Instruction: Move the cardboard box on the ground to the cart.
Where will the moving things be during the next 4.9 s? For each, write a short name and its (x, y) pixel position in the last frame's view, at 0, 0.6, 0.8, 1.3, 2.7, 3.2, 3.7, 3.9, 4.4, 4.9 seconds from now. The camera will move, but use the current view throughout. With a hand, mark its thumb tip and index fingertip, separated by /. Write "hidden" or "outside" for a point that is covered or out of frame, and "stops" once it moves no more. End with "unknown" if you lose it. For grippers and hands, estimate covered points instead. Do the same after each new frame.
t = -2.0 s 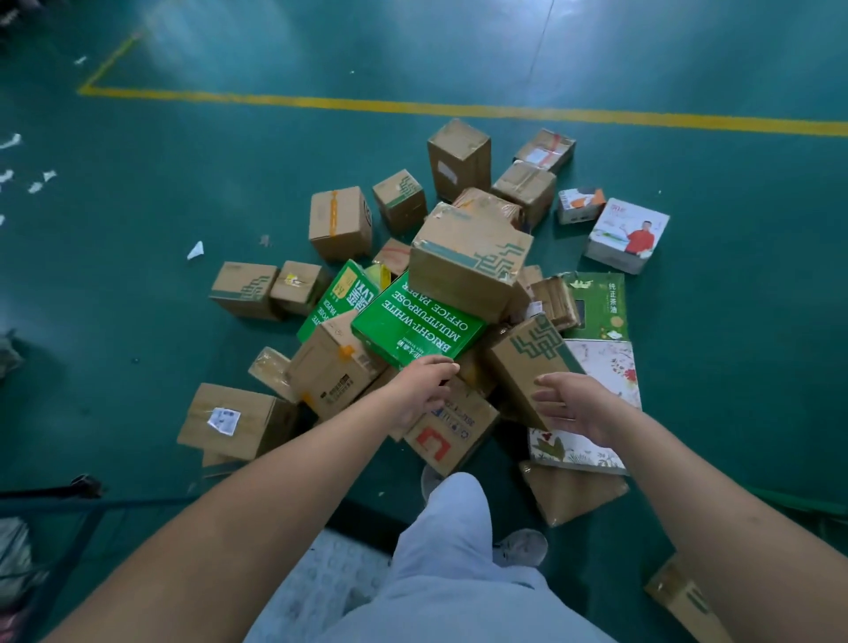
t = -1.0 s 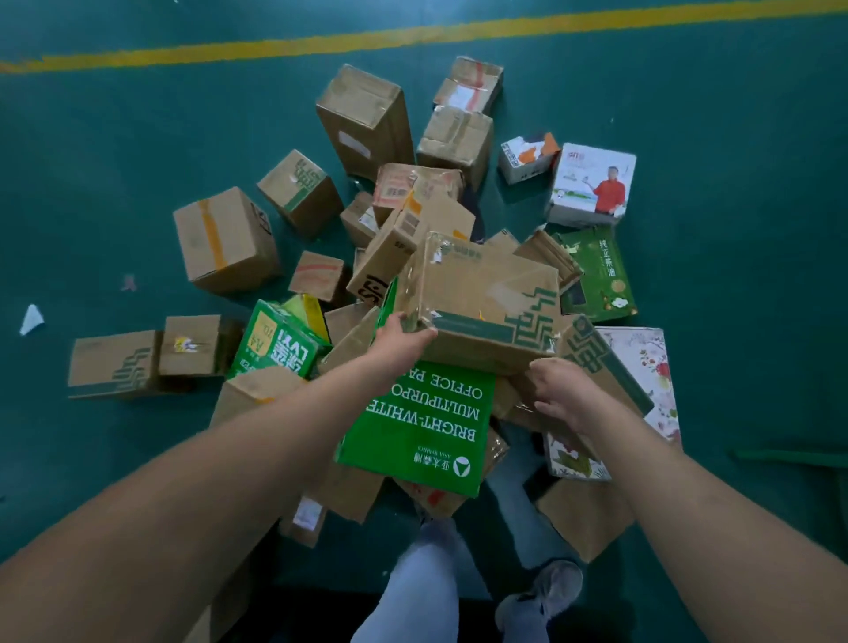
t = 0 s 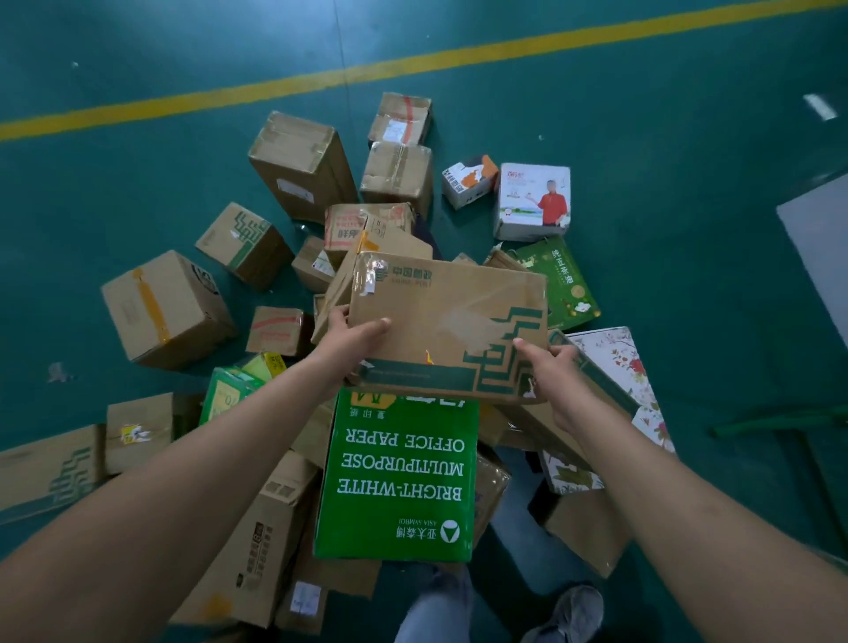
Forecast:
large taped brown carton with green print: (448, 327) (646, 587) outside hidden hidden outside outside outside outside outside
left hand: (387, 321)/(353, 312) (566, 395)/(498, 379) (715, 630)/(657, 617) outside outside outside outside outside unknown
right hand: (519, 343)/(543, 350) outside/(789, 580) outside unknown

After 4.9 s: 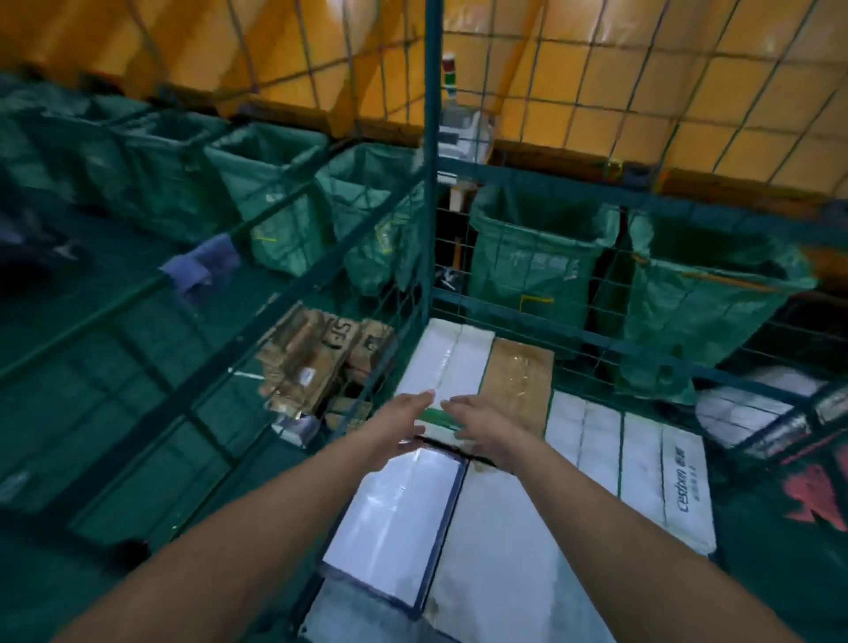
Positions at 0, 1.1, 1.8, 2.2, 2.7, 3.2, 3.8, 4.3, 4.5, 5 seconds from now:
left hand: (436, 391)/(433, 404) outside unknown
right hand: (439, 403)/(446, 407) outside unknown

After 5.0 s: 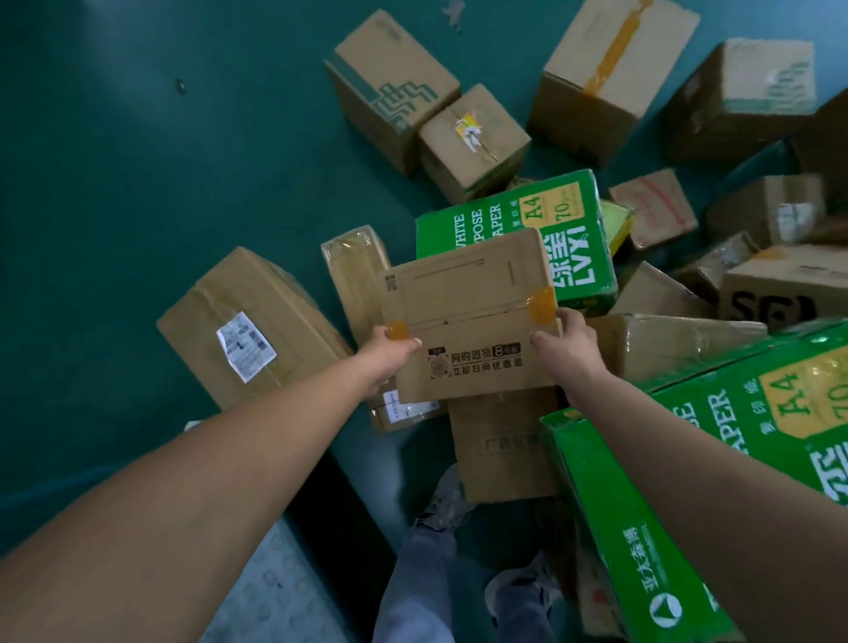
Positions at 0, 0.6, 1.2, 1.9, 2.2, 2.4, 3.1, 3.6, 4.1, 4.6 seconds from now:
brown SF carton with orange tape: (470, 316) (474, 310) (431, 346) outside outside outside outside outside outside outside
left hand: (417, 340)/(387, 332) (419, 321)/(399, 340) (234, 534)/(246, 483) unknown
right hand: (537, 330)/(560, 306) (524, 314)/(556, 295) (679, 411)/(687, 317) unknown

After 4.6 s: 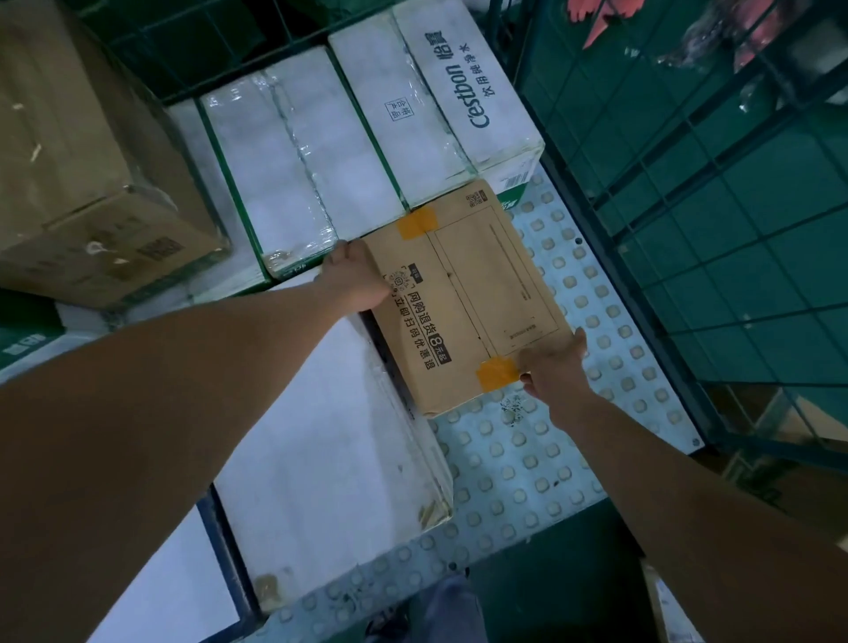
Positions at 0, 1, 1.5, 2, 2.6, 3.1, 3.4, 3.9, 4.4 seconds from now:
brown SF carton with orange tape: (461, 296) (448, 301) (439, 276) stops
left hand: (377, 293)/(359, 254) (408, 308)/(382, 255) outside/(783, 479) unknown

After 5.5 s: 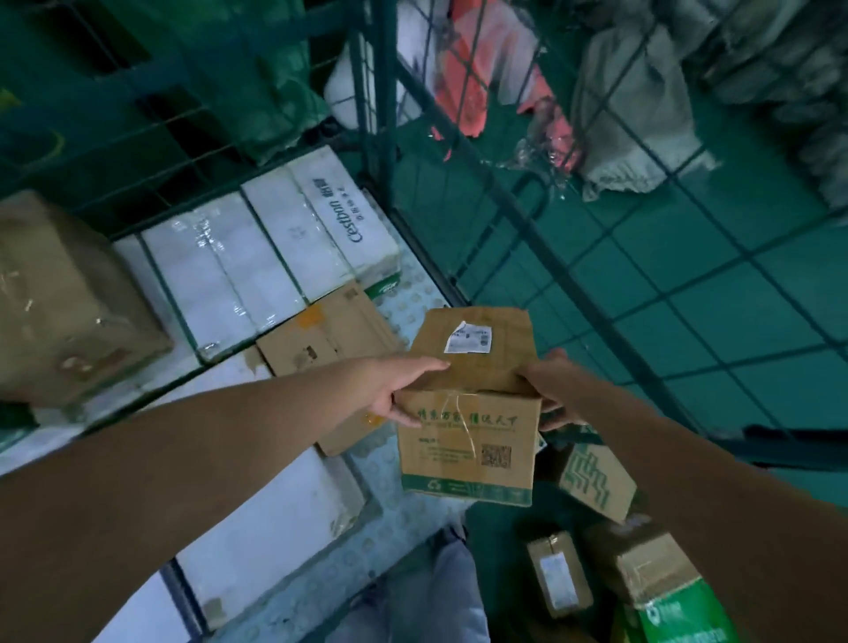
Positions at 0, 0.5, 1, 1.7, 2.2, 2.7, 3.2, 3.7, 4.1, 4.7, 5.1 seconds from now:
brown carton with white shipping label: (469, 402) (457, 350) (432, 315) (438, 317) (433, 317) (439, 342) stops
small brown carton with green pattern: (596, 480) (596, 480) (596, 480) (596, 480) (596, 480) (596, 480) (596, 480) (596, 480) (639, 465) (642, 472) (821, 569)
left hand: (453, 370)/(429, 377) (414, 334)/(409, 361) (440, 337)/(418, 357) (452, 356)/(434, 347) (450, 375)/(430, 366) (525, 408)/(499, 387) (702, 563)/(701, 563) (720, 571)/(700, 558) (617, 490)/(590, 473) (634, 453)/(607, 441) (844, 503)/(767, 475)
right hand: (518, 372)/(539, 364) (474, 294)/(479, 288) (493, 309)/(482, 288) (482, 362)/(480, 351) (465, 388)/(456, 377) (530, 425)/(524, 410) (724, 582)/(705, 567) (743, 629)/(729, 618) (657, 532)/(659, 525) (667, 496)/(671, 502) outside

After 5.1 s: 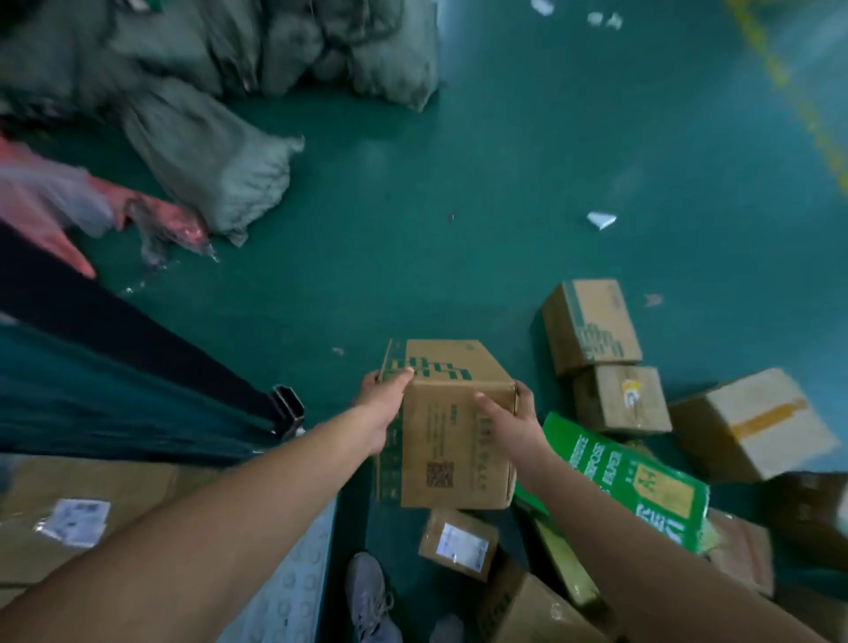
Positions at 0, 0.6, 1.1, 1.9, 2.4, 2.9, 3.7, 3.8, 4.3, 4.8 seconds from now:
small brown carton with green pattern: (447, 424) (590, 470) outside hidden hidden outside outside outside outside hidden

